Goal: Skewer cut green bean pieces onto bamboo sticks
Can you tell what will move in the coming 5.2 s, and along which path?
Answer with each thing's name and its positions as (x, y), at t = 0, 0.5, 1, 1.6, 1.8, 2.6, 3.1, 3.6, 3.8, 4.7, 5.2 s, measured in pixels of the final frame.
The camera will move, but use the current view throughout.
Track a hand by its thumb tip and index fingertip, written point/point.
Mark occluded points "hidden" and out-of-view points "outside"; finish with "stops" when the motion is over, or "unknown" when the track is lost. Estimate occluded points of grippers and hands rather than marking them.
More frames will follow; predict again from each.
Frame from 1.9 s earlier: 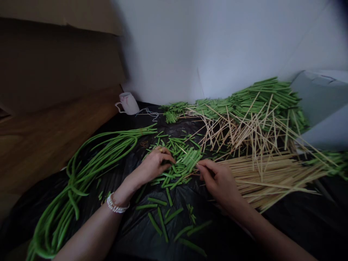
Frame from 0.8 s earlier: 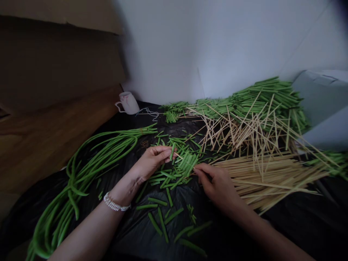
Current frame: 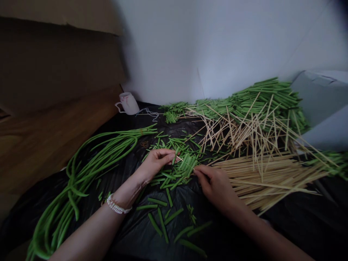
cut green bean piece: (174, 158) (175, 158) (176, 160) (178, 160) (181, 161) (185, 155) (183, 156) hidden hidden hidden hidden
cut green bean piece: hidden hidden hidden hidden hidden hidden (167, 146) (175, 153) stops
left hand: (177, 155)/(179, 155) (177, 156)/(176, 155) (179, 158)/(179, 158) (180, 160)/(180, 161) (181, 163)/(181, 162) (164, 157)/(162, 156) (167, 151)/(168, 145) (174, 155)/(176, 151) (173, 155)/(175, 152) (174, 157)/(174, 152) (175, 159)/(174, 154)

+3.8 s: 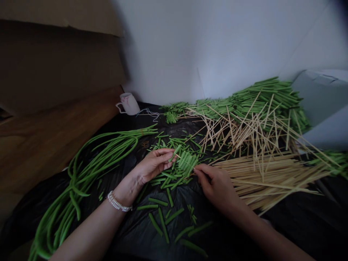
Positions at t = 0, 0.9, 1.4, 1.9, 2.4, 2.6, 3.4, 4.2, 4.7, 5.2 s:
bamboo skewer loaded with green beans: (190, 166) (190, 167) (189, 168) (189, 168) (190, 168) (190, 167) (195, 158) (190, 166) stops
cut green bean piece: (175, 153) (176, 152) (176, 155) (177, 156) (178, 158) (178, 158) (189, 149) (181, 158) hidden hidden
left hand: (174, 155)/(175, 152) (175, 157)/(175, 152) (176, 159)/(175, 154) (177, 160)/(176, 157) (178, 162)/(177, 158) (179, 163)/(178, 159) (178, 163)/(173, 163) (176, 157)/(178, 152) (175, 155)/(176, 151) (175, 157)/(175, 152)
right hand: (197, 171)/(192, 176) (197, 172)/(192, 178) (196, 173)/(195, 183) (197, 173)/(194, 181) (197, 174)/(194, 182) (198, 175)/(192, 180) (201, 163)/(200, 172) (197, 171)/(193, 177) stops

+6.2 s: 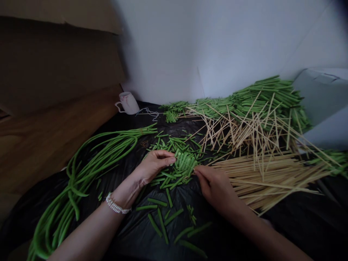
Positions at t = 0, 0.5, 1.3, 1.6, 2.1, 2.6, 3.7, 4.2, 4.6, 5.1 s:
bamboo skewer loaded with green beans: (189, 166) (187, 161) (188, 122) (233, 102) (250, 109) hidden hidden hidden hidden hidden
bamboo skewer: hidden hidden hidden hidden hidden hidden (217, 162) (195, 169) (196, 163) (191, 163)
cut green bean piece: (177, 156) (174, 150) (155, 97) (217, 71) hidden hidden hidden hidden hidden hidden
cut green bean piece: hidden hidden hidden hidden hidden hidden hidden hidden (170, 170) (177, 154)
left hand: (177, 160)/(175, 158) (175, 156)/(174, 157) (149, 136)/(159, 135) (152, 138)/(161, 139) (156, 140)/(164, 140) (164, 145)/(170, 144) (164, 145)/(169, 146) (165, 159)/(163, 160) (173, 174)/(174, 172) (176, 158)/(177, 154)
right hand: (198, 173)/(193, 180) (198, 169)/(193, 174) (224, 153)/(216, 152) (251, 136)/(246, 135) (240, 132)/(243, 136) (230, 157)/(226, 160) (223, 166)/(220, 172) (207, 174)/(197, 170) (209, 172)/(196, 164) (209, 173)/(195, 162)

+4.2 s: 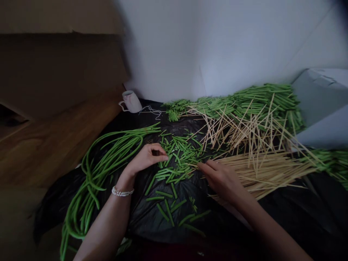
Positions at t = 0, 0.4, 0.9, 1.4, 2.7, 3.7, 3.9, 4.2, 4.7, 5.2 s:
bamboo skewer: (196, 166) (197, 162) (193, 161) (193, 162) (193, 165) (191, 169) (192, 168) (191, 172) (196, 159) (194, 159)
cut green bean piece: hidden (174, 167) (180, 153) (181, 155) (180, 157) (184, 165) (185, 166) (189, 171) (197, 160) (197, 159)
left hand: (169, 158)/(167, 158) (177, 171)/(177, 169) (179, 157)/(180, 153) (181, 160)/(181, 155) (180, 160)/(178, 156) (185, 167)/(183, 163) (186, 168)/(184, 164) (189, 173)/(188, 169) (175, 154)/(178, 152) (177, 153)/(177, 150)
right hand: (206, 171)/(198, 167) (209, 169)/(197, 162) (208, 170)/(197, 161) (209, 171)/(196, 162) (205, 173)/(196, 169) (196, 172)/(193, 181) (198, 173)/(192, 174) (194, 174)/(192, 182) (203, 167)/(198, 166) (204, 168)/(198, 162)

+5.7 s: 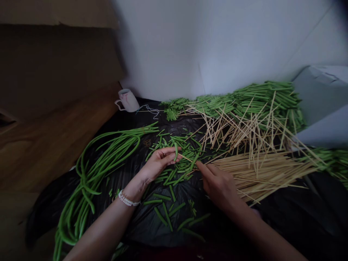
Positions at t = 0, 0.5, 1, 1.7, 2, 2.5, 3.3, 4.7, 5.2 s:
bamboo skewer: (192, 162) (192, 162) (192, 162) (192, 163) (191, 165) (190, 168) (191, 169) (190, 166) (190, 166)
cut green bean piece: (194, 162) (194, 162) (194, 162) (195, 164) (193, 167) stops
cut green bean piece: (176, 152) (176, 152) (176, 153) (177, 155) (177, 157) (178, 158) (189, 168) stops
left hand: (177, 155)/(181, 150) (176, 154)/(181, 152) (177, 155)/(181, 154) (178, 155)/(178, 154) (178, 157)/(178, 156) (179, 160)/(178, 159) (189, 170)/(188, 169) (176, 153)/(177, 150) (177, 154)/(177, 150)
right hand: (206, 172)/(196, 163) (206, 172)/(196, 163) (206, 173)/(196, 164) (204, 172)/(198, 171) (201, 173)/(196, 176) (197, 173)/(194, 180) (196, 175)/(191, 180) (196, 173)/(192, 177) (196, 173)/(192, 176)

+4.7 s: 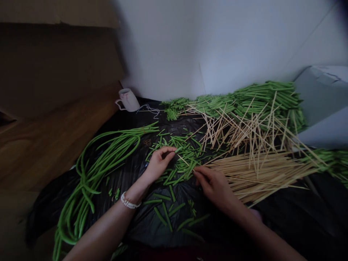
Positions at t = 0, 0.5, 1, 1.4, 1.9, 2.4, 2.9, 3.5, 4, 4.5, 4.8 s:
bamboo skewer: (190, 166) (190, 166) (190, 166) (191, 166) (191, 166) (191, 168) (192, 169) (191, 169) (190, 171) (189, 168) (195, 157)
cut green bean piece: (192, 170) (193, 168) (193, 169) (193, 169) (193, 169) (194, 169) (194, 170) (193, 171) (192, 172) (191, 170) (198, 162)
cut green bean piece: (190, 167) (191, 166) (191, 166) (191, 167) (192, 167) (192, 168) (192, 169) (192, 169) (190, 169) (190, 168) (197, 159)
cut green bean piece: (178, 150) (177, 148) (178, 152) (179, 153) (179, 154) (179, 156) (180, 157) (181, 158) (187, 168) (188, 166) (196, 156)
left hand: (176, 153)/(178, 150) (177, 154)/(177, 150) (178, 155)/(179, 152) (179, 157)/(178, 153) (178, 157)/(177, 154) (180, 160)/(178, 157) (181, 161)/(179, 159) (182, 162)/(180, 160) (188, 170)/(186, 168) (187, 169)/(187, 167) (166, 147)/(167, 147)
right hand: (196, 173)/(192, 177) (196, 173)/(192, 176) (197, 173)/(193, 177) (196, 174)/(194, 179) (198, 175)/(193, 174) (200, 175)/(193, 173) (201, 177)/(193, 172) (197, 177)/(194, 183) (195, 178)/(191, 183) (194, 173)/(194, 183) (198, 166)/(196, 171)

